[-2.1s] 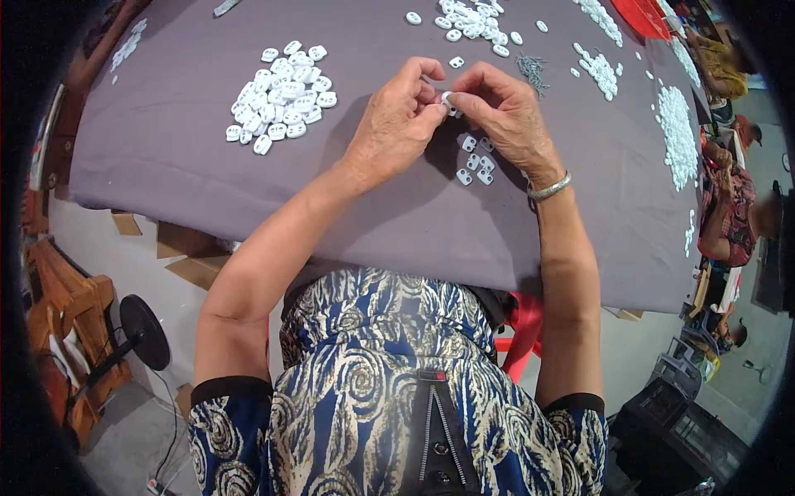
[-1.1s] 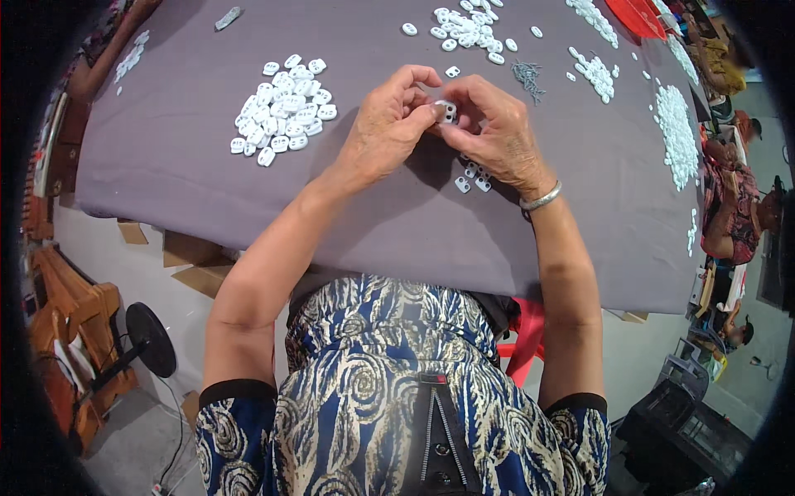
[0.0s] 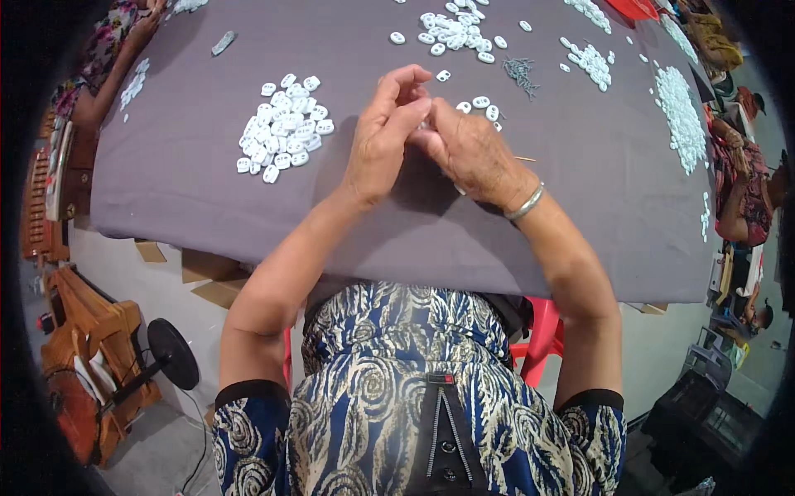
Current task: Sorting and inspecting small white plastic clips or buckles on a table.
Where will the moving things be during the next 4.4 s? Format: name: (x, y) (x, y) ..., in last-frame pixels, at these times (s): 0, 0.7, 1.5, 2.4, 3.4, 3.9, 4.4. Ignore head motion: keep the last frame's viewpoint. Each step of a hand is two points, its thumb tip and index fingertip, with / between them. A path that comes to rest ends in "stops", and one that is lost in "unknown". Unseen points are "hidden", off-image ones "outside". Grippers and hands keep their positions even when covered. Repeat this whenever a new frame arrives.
white plastic two-hole buckle: (424, 124) (408, 130) (400, 129) (411, 142) hidden hidden hidden
white oval buckle shell: (465, 108) (465, 108) (465, 108) (465, 108) (464, 110) (451, 123) (451, 123)
left hand: (423, 103)/(432, 81) (385, 81)/(428, 100) (377, 81)/(418, 93) (387, 131)/(403, 128) (379, 139)/(377, 130) (395, 153)/(393, 143) (394, 154)/(393, 143)
right hand: (412, 140)/(431, 126) (404, 150)/(413, 135) (399, 147)/(410, 132) (395, 169)/(423, 141) (476, 112)/(480, 102) (516, 83)/(518, 78) (510, 110)/(512, 108)

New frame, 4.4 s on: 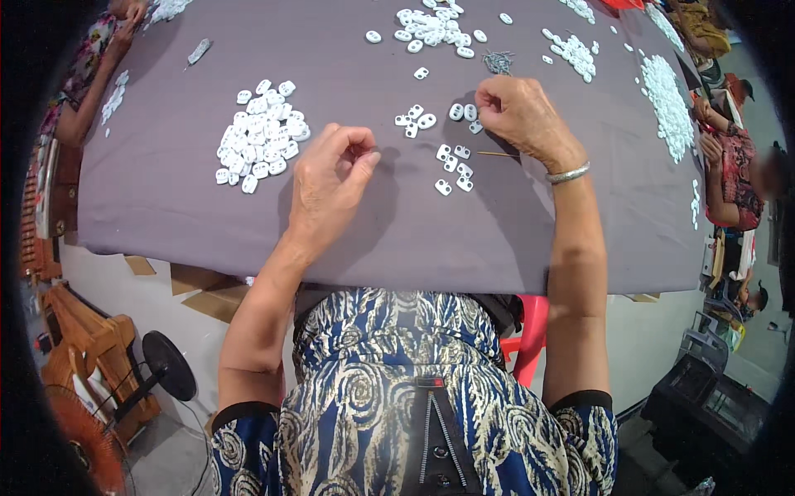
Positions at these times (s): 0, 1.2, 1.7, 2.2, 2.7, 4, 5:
white two-hole buckle insert: (411, 129) (411, 129) (414, 119) stops
left hand: (371, 158)/(370, 146) (410, 133)/(411, 114) (409, 128)/(405, 120) (409, 101)/(411, 88) (401, 95)/(408, 101) (414, 111)/(406, 80) (418, 114)/(400, 85)
right hand: (490, 105)/(492, 102) (465, 87)/(467, 81) (466, 80)/(466, 78) (428, 113)/(428, 110) (433, 108)/(430, 98) (435, 89)/(426, 94) (425, 103)/(425, 107)

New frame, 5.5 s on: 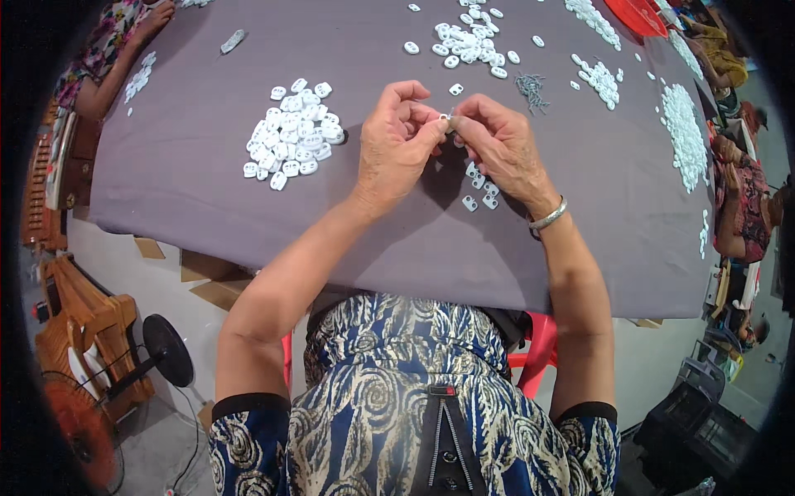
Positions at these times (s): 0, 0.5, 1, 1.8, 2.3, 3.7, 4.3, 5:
white oval buckle shell: (460, 140) (460, 140) (460, 140) (458, 138) (473, 102) (460, 114) (451, 123) (454, 123)
white two-hole buckle insert: (445, 120) (446, 119) (424, 102) (427, 103) (455, 126) (457, 130) stops
left hand: (444, 122)/(428, 93) (441, 117)/(431, 88) (421, 103)/(402, 81) (422, 103)/(405, 83) (449, 126)/(436, 97) (450, 131)/(440, 100) (449, 129)/(436, 99) (443, 122)/(437, 101)
right hand: (459, 122)/(457, 127) (482, 104)/(474, 108) (499, 108)/(498, 107) (463, 148)/(468, 138) (482, 100)/(474, 96) (468, 109)/(463, 108) (464, 117)/(457, 116) (458, 134)/(458, 115)

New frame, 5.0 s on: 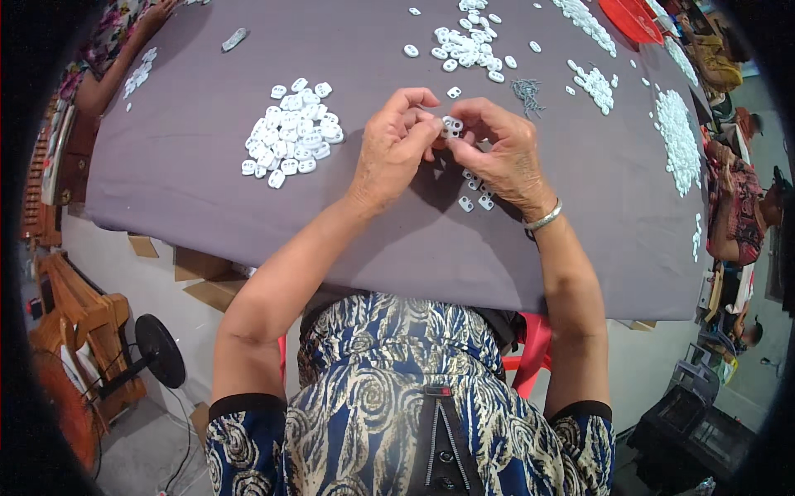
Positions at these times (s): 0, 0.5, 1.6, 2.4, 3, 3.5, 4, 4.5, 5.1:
white two-hole buckle insert: (501, 149) (501, 149) (501, 149) (501, 149) (501, 149) (496, 149) (480, 128) (472, 123) (463, 128)
left hand: (441, 125)/(435, 104) (447, 127)/(443, 105) (420, 104)/(457, 125) (425, 107)/(439, 114) (301, 120)/(297, 112) (448, 134)/(444, 118) (474, 139)/(473, 113) (461, 129)/(462, 103) (456, 127)/(454, 100)
right hand: (456, 137)/(456, 118) (451, 144)/(454, 112) (414, 158)/(427, 147) (423, 141)/(439, 136) (523, 105)/(527, 109) (501, 148)/(511, 140) (485, 128)/(491, 134) (471, 130)/(478, 137) (523, 104)/(524, 105)

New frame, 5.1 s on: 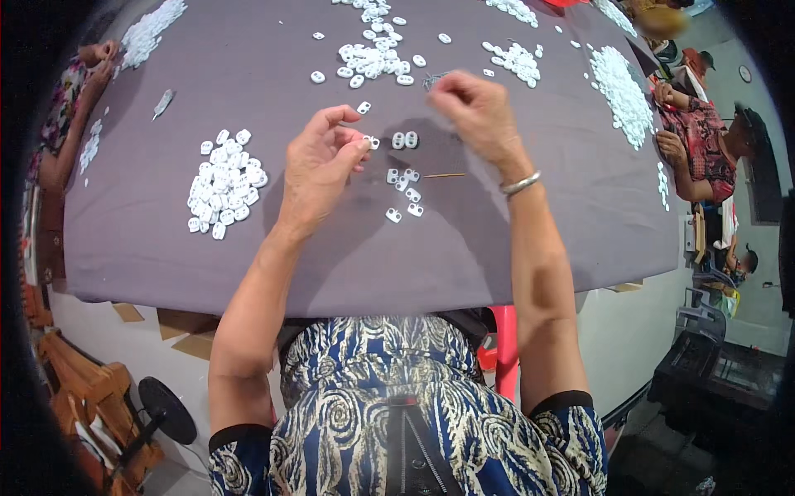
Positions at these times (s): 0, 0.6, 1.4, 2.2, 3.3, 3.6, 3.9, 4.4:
white two-hole buckle insert: (371, 143) (377, 146) (375, 144) (378, 146) (344, 126) stops
left hand: (366, 143)/(361, 117) (377, 145)/(368, 122) (379, 144)/(367, 122) (382, 148)/(371, 123) (346, 124)/(333, 114) (352, 126)/(338, 114) stops
right hand: (433, 100)/(436, 101) (459, 102)/(466, 101) (390, 122)/(386, 128) (387, 129)/(391, 133) (420, 114)/(421, 111) (405, 135)/(406, 124) (401, 146)/(404, 133) (396, 139)/(396, 129)

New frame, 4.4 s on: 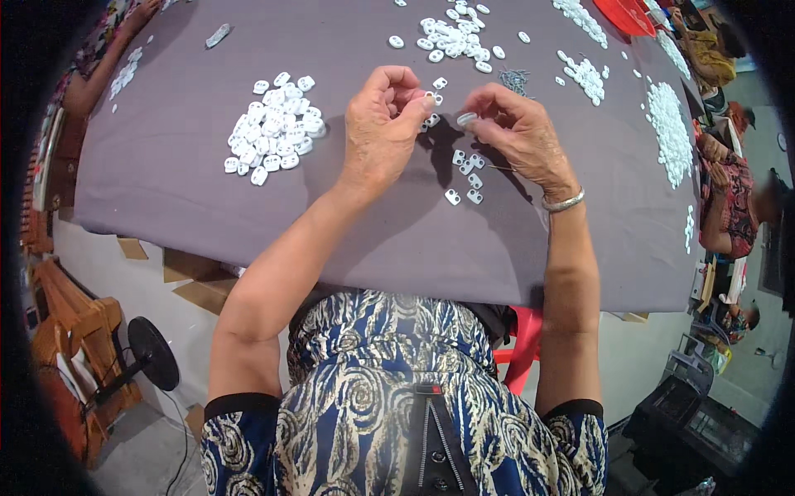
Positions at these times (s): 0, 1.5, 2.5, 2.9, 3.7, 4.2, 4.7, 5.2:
white two-hole buckle insert: (434, 98) (455, 121) (454, 121) (451, 122) stops
white oval buckle shell: (467, 119) (473, 97) (460, 102) (450, 111) (450, 112) (447, 111) (452, 114) (454, 118)
left hand: (430, 98)/(419, 85) (452, 119)/(445, 102) (448, 121)/(441, 105) (445, 118)/(440, 102) (444, 114)/(446, 106) (439, 106)/(444, 104) (441, 108)/(445, 103) (442, 113)/(445, 110)
right hand: (469, 122)/(471, 112) (476, 95)/(466, 94) (469, 101)/(466, 107) (460, 110)/(459, 116) (457, 111)/(456, 119) (447, 115)/(455, 112) (440, 135)/(452, 111) (443, 133)/(460, 123)

